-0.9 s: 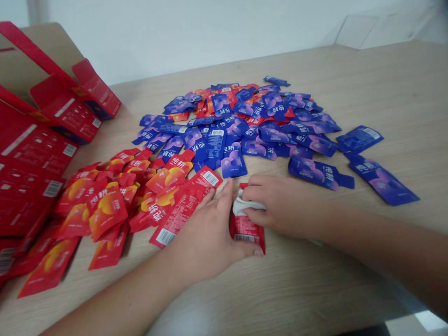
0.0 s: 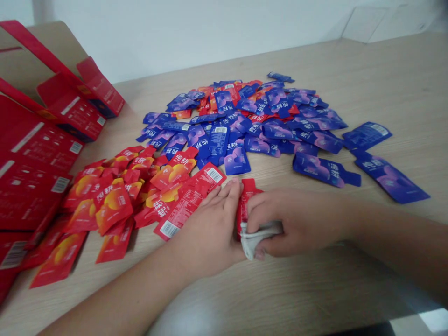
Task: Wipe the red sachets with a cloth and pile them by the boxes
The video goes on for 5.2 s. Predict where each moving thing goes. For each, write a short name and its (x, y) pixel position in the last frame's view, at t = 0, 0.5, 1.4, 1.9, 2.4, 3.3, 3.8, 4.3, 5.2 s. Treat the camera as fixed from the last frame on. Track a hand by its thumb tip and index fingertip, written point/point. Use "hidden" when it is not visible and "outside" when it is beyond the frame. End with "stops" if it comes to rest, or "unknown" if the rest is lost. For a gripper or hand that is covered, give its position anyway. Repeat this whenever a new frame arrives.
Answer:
white cloth: (258, 239) (253, 220) (268, 240) (282, 203) (281, 204) (277, 198) (272, 188) (252, 204) (252, 221)
red sachet: (246, 207) (243, 203) (250, 206) (266, 227) (255, 230) (247, 225) (243, 223) (243, 217) (239, 202)
left hand: (263, 255)/(241, 182) (257, 244)/(246, 179) (247, 218)/(253, 205) (262, 238)/(258, 221) (257, 237)/(262, 220) (264, 241)/(249, 198) (268, 268)/(245, 183) (255, 245)/(233, 168) (246, 232)/(237, 171)
right hand: (261, 248)/(259, 248) (257, 227)/(257, 229) (275, 249)/(264, 241) (261, 200)/(256, 196) (255, 196)/(251, 193) (251, 186)/(252, 187) (252, 168)/(256, 170) (250, 215)/(248, 207) (252, 224)/(246, 230)

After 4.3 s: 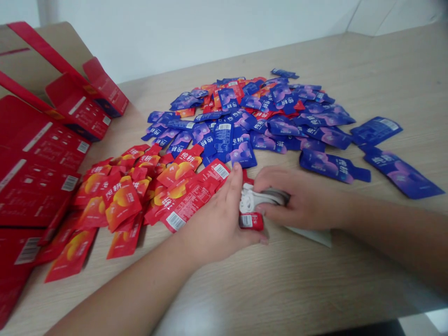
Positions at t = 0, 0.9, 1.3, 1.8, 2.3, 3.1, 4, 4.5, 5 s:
white cloth: (260, 200) (261, 216) (260, 202) (264, 187) (260, 200) hidden (268, 167) (273, 168) (272, 167)
red sachet: (251, 213) (247, 198) (255, 208) (258, 204) (257, 207) (251, 193) (256, 196) (214, 167) (109, 186)
left hand: (263, 241)/(241, 163) (253, 228)/(244, 166) (257, 232)/(254, 177) (258, 228)/(252, 177) (254, 225)/(249, 174) (261, 225)/(247, 169) (260, 225)/(258, 202) (206, 174)/(206, 162) (128, 169)/(132, 166)
right hand: (258, 210)/(256, 203) (261, 219)/(254, 225) (258, 210)/(252, 211) (259, 190)/(250, 187) (259, 203)/(255, 206) unknown

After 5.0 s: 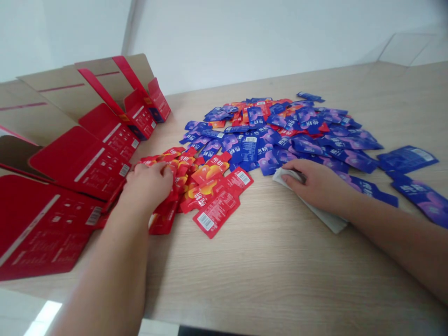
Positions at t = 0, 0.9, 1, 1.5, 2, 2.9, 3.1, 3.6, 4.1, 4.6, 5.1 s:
white cloth: (294, 180) (298, 177) (296, 176) (295, 176) (294, 177) (272, 229) (270, 227) (274, 197) (275, 227) (272, 199) (277, 212)
red sachet: (218, 209) (268, 196) (276, 202) (266, 200) (276, 231) (267, 200) (267, 201) (269, 212) (266, 206) (272, 213) (274, 215)
left hand: (175, 165)/(175, 163) (265, 211)/(264, 185) (268, 214)/(270, 203) (245, 213)/(254, 196) (253, 222)/(261, 210) (263, 225)/(259, 187) (262, 228)/(262, 185) (265, 243)/(261, 184) (267, 239)/(259, 186) (268, 238)/(262, 185) (274, 235)/(265, 190)
right hand: (283, 177)/(280, 175) (286, 172)/(283, 171) (286, 172)/(283, 171) (285, 173)/(283, 172) (286, 174)/(283, 171) (279, 229)/(275, 237) (275, 229)/(273, 236) (269, 198)/(264, 198) (274, 232)/(272, 238) (267, 200)/(263, 199) (276, 214)/(272, 215)

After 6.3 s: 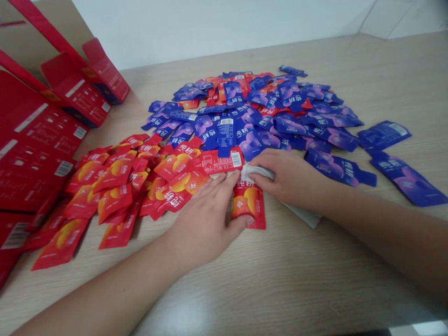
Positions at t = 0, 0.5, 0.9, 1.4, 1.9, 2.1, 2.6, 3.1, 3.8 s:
white cloth: (260, 174) (253, 198) (259, 169) (274, 161) (250, 218) (246, 218) (252, 188) (251, 228) (253, 180)
red sachet: (249, 203) (248, 203) (250, 201) (240, 199) (240, 221) (239, 221) (244, 212) (242, 207) (257, 208)
left hand: (247, 217)/(237, 174) (247, 221)/(234, 172) (261, 242)/(254, 198) (229, 206)/(236, 184) (246, 262)/(243, 179) (246, 259)/(240, 176) (242, 226)/(235, 181) (225, 215)/(234, 180) (251, 233)/(246, 195)
right hand: (251, 176)/(249, 174) (250, 204)/(245, 204) (252, 171)/(249, 168) (266, 164)/(264, 160) (252, 222)/(244, 222) (246, 222)/(240, 223) (248, 190)/(242, 188) (255, 228)/(251, 231) (251, 183)/(249, 183)

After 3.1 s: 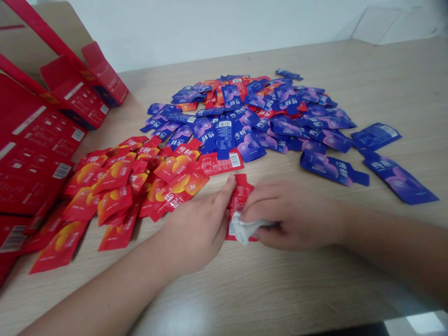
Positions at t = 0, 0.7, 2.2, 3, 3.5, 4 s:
white cloth: (249, 227) (251, 180) (263, 170) stops
red sachet: (240, 207) (255, 207) (88, 167) (110, 170) hidden hidden
red sachet: (221, 162) (221, 162) (221, 162) (226, 156) (166, 143) hidden
left hand: (224, 215)/(232, 180) (249, 232)/(244, 195) (124, 168)/(120, 162) (225, 172)/(218, 161) (155, 161)/(150, 164) unknown
right hand: (254, 227)/(250, 230) (249, 184)/(247, 183) (253, 169)/(251, 169) stops

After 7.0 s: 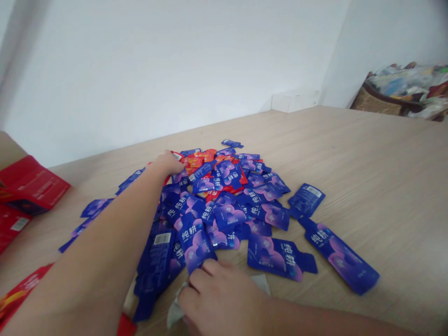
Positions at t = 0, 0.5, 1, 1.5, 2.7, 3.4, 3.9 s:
white cloth: (178, 310) (175, 307) (173, 311) (178, 311) (219, 226) (215, 219) (231, 233)
bunch of red sachets: hidden hidden (194, 163) (169, 151) (201, 200) (199, 216) (201, 242)
right hand: (179, 324)/(190, 308) (177, 317)/(189, 307) (179, 317)/(187, 309) (183, 322)/(187, 306) (210, 232)/(212, 205) (220, 225)/(221, 217) (231, 240)/(234, 227)

